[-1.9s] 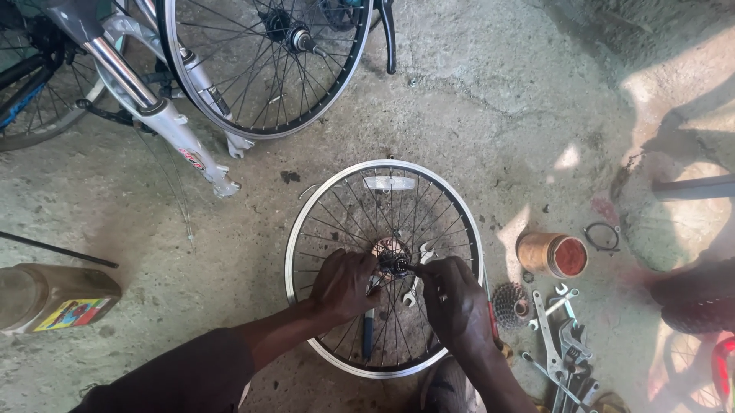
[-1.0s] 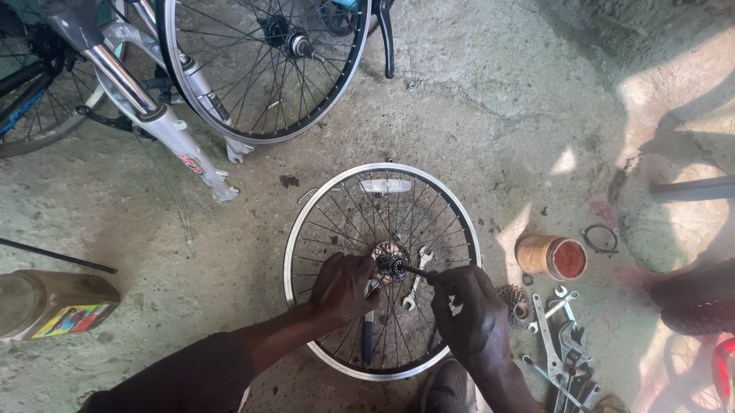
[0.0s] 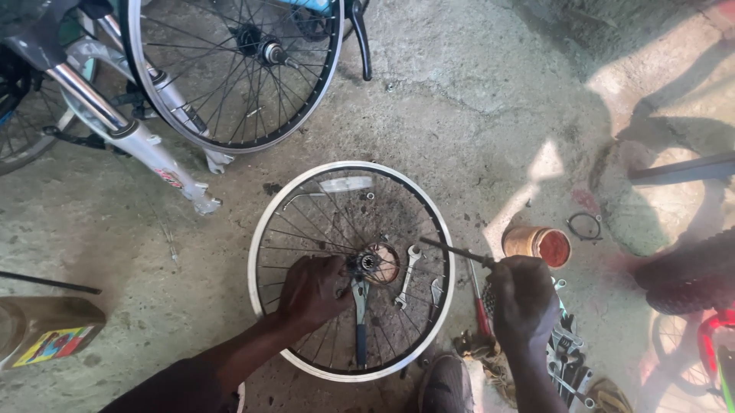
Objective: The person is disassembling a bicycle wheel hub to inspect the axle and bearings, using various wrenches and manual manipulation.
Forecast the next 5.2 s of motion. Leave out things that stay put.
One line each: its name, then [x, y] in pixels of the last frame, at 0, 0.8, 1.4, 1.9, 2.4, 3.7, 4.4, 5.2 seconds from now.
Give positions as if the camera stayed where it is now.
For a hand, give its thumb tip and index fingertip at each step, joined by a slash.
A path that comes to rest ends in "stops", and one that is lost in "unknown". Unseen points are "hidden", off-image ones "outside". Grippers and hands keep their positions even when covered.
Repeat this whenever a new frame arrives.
small silver-rimmed bicycle wheel: [351, 270] [350, 277] [378, 268] [375, 259] [376, 262] stops
dark threaded hub axle: [466, 255] [517, 242] [497, 269] [500, 275] [499, 287] [464, 283] [468, 288] [443, 290]
left hand: [345, 288]/[340, 274] [339, 293]/[338, 264] [363, 281]/[364, 250] [365, 273]/[358, 249] [365, 277]/[353, 260] [369, 276]/[355, 251] [383, 354]/[376, 351] [384, 351]/[381, 350]
right hand: [497, 271]/[504, 268] [533, 273]/[535, 272] [503, 305]/[504, 299] [512, 300]/[509, 297] [496, 298]/[488, 297] [467, 300]/[465, 298] [465, 299]/[459, 296] [443, 319]/[448, 303]

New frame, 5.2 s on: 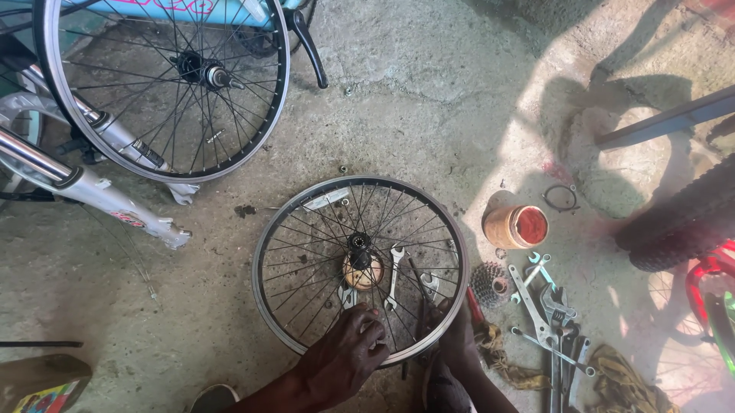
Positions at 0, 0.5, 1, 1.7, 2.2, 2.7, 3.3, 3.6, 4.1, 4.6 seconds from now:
small silver-rimmed bicycle wheel: [361, 270] [359, 270] [360, 271] [361, 275] [361, 263] [368, 267] [371, 268] [368, 255] [372, 210] [370, 269]
red-handled screwdriver: [472, 303] [472, 303] [472, 303] [475, 304] [472, 302] [417, 308] [418, 306] [415, 293] [413, 276] [453, 285]
left hand: [376, 357]/[372, 356] [372, 358]/[371, 358] [369, 360]/[372, 359] [377, 363]/[373, 362] [360, 347]/[377, 331] [382, 339]/[387, 318] [383, 351]/[393, 328] [370, 306]/[379, 278] [354, 218]/[360, 214] [387, 340]/[384, 336]
right hand: [439, 315]/[442, 298] [427, 307]/[428, 303] [422, 305]/[431, 293] [467, 297]/[476, 298] [488, 303]/[486, 291] [420, 324]/[420, 312] [421, 319]/[418, 313] [419, 308]/[419, 306] [415, 285]/[413, 275] [471, 280]/[443, 274]

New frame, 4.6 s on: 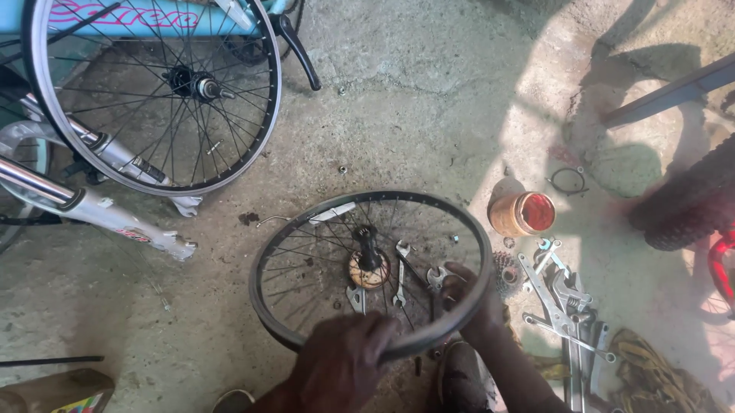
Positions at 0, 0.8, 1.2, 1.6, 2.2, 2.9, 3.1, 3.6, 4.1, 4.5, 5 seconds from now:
small silver-rimmed bicycle wheel: [370, 270] [364, 299] [363, 300] [366, 273] [367, 296] [366, 291] [369, 290] [382, 246] [388, 237] [378, 272] [374, 272]
red-handled screwdriver: [456, 279] [474, 297] [477, 293] [484, 282] [480, 296] [479, 289] [479, 286] [511, 254] [573, 260] [504, 287] [494, 285]
left hand: [391, 339]/[389, 335] [367, 319]/[344, 257] [360, 302]/[345, 279] [365, 292]/[350, 273] [365, 298]/[348, 269] [369, 293]/[354, 261] [335, 269]/[314, 238] [261, 215]/[274, 227] [184, 190]/[236, 209] [272, 241]/[276, 225] [275, 253]/[278, 229]
right hand: [475, 272]/[446, 269] [464, 280]/[454, 287] [467, 276]/[455, 282] [474, 269]/[461, 264] [470, 276]/[457, 285] [467, 270]/[456, 281] [465, 268]/[456, 280] [490, 240]/[478, 251] [533, 243]/[529, 226] [488, 281]/[488, 252] [483, 276]/[475, 265]

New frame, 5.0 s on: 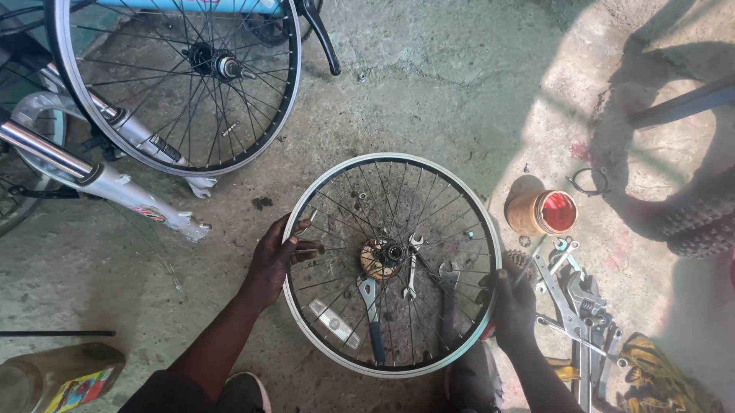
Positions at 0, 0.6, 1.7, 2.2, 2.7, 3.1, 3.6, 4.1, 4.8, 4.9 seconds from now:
small silver-rimmed bicycle wheel: [392, 264] [388, 265] [385, 271] [384, 274] [385, 272] [383, 271] [383, 274] stops
red-handled screwdriver: [513, 285] [504, 278] [503, 282] [499, 289] [504, 285] [499, 284] [479, 280] [462, 262] [451, 290] [449, 289]
left hand: [296, 239]/[299, 216] [292, 244]/[297, 226] [371, 297]/[358, 279] [373, 297]/[361, 277] [372, 295]/[362, 276] [374, 293]/[361, 269] [374, 290]/[362, 283] stops
right hand: [502, 275]/[494, 264] [492, 269]/[479, 267] [491, 269]/[477, 273] [489, 274]/[474, 295] [492, 271]/[478, 292] [489, 270]/[475, 288] [477, 292]/[474, 260] [484, 286]/[465, 260] [448, 290]/[437, 280] [442, 291]/[434, 281]

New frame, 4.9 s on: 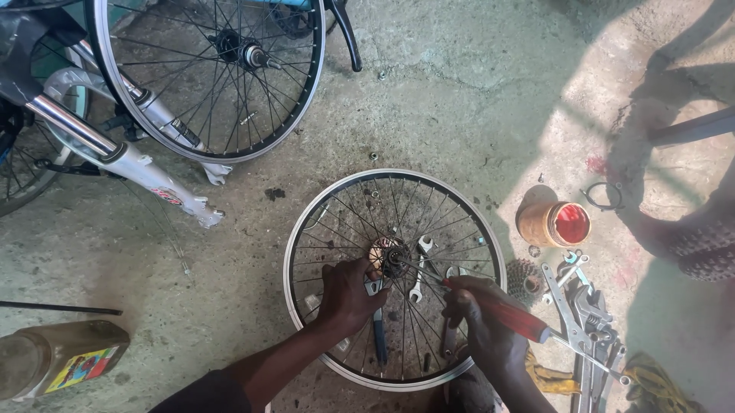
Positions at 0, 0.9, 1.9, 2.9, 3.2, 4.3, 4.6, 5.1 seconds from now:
small silver-rimmed bicycle wheel: [394, 278] [394, 277] [395, 278] [394, 279] [393, 279] [348, 279] stops
red-handled screwdriver: [465, 293] [461, 293] [459, 288] [459, 284] [461, 282] [446, 279] [440, 283] [439, 285]
left hand: [384, 292]/[373, 282] [385, 294]/[374, 282] [385, 295]/[373, 283] [386, 295]/[372, 284] [385, 295]/[372, 284] [337, 296]/[336, 282] stops
right hand: [459, 294]/[449, 283] [450, 294]/[445, 284] [457, 292]/[450, 281] [463, 286]/[452, 275] [473, 280]/[459, 273] [435, 284]/[431, 272] [427, 284]/[422, 273] [427, 290]/[422, 276]

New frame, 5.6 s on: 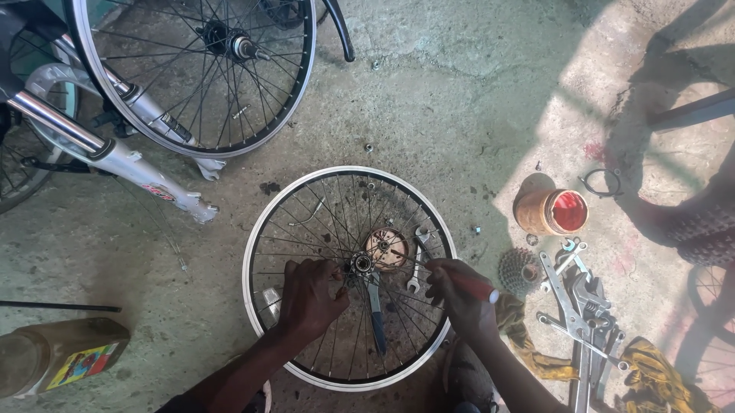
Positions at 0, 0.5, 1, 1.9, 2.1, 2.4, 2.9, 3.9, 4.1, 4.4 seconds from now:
small silver-rimmed bicycle wheel: [350, 276] [364, 272] [403, 258] [397, 230] [360, 179] [317, 148] [317, 151] [328, 152] [344, 158] [355, 167]
red-handled screwdriver: [444, 273] [557, 251] [558, 245] [538, 239] [521, 245] [488, 247] [431, 280] [443, 257] [441, 256] [436, 257]
left hand: [341, 292]/[337, 280] [348, 287]/[342, 275] [377, 273]/[369, 262] [361, 237]/[362, 235] [291, 189]/[321, 186] [273, 176]/[251, 154] [242, 185]/[243, 181] [234, 196]/[233, 183] [261, 199]/[264, 191] [280, 204]/[283, 194]
right hand: [435, 273]/[429, 265] [589, 254]/[563, 245] [562, 245]/[553, 231] [550, 242]/[537, 227] [522, 249]/[513, 233] [482, 262]/[477, 238] [437, 298]/[417, 261] [446, 275]/[437, 264] [442, 275]/[439, 245] [440, 272]/[430, 249]

